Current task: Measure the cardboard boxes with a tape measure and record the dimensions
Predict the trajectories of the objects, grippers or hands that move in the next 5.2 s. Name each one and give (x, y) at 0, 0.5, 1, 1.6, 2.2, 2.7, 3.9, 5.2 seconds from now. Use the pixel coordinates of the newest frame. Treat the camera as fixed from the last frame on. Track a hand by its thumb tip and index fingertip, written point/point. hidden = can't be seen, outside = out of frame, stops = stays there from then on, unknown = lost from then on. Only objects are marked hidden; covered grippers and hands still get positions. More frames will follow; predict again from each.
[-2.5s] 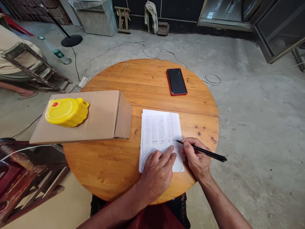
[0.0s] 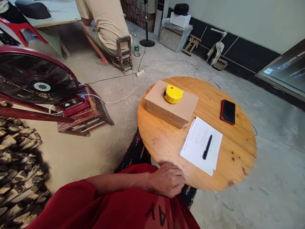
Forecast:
yellow tape measure: (173, 94) (173, 94) (173, 94) (209, 103) (205, 134) (198, 171) (245, 189) (221, 120)
brown cardboard box: (171, 106) (171, 106) (171, 106) (171, 104) (170, 115) (174, 113) (174, 113) (176, 111)
left hand: (182, 185)/(181, 186) (177, 195)/(175, 193) (158, 144)/(164, 146) (152, 96)/(153, 92) (148, 119)/(148, 111) (174, 157)/(175, 154) (154, 131)/(155, 133) (169, 118)/(174, 114)

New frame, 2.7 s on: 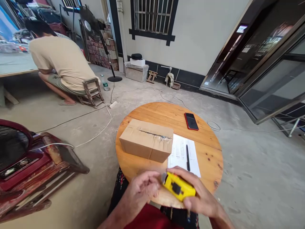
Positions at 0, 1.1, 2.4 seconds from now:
yellow tape measure: (179, 187) (215, 183) (181, 134)
left hand: (156, 183)/(158, 179) (132, 165)/(134, 167) (144, 146)/(147, 141)
right hand: (184, 203)/(168, 172) (223, 182)/(198, 170) (177, 136)/(171, 133)

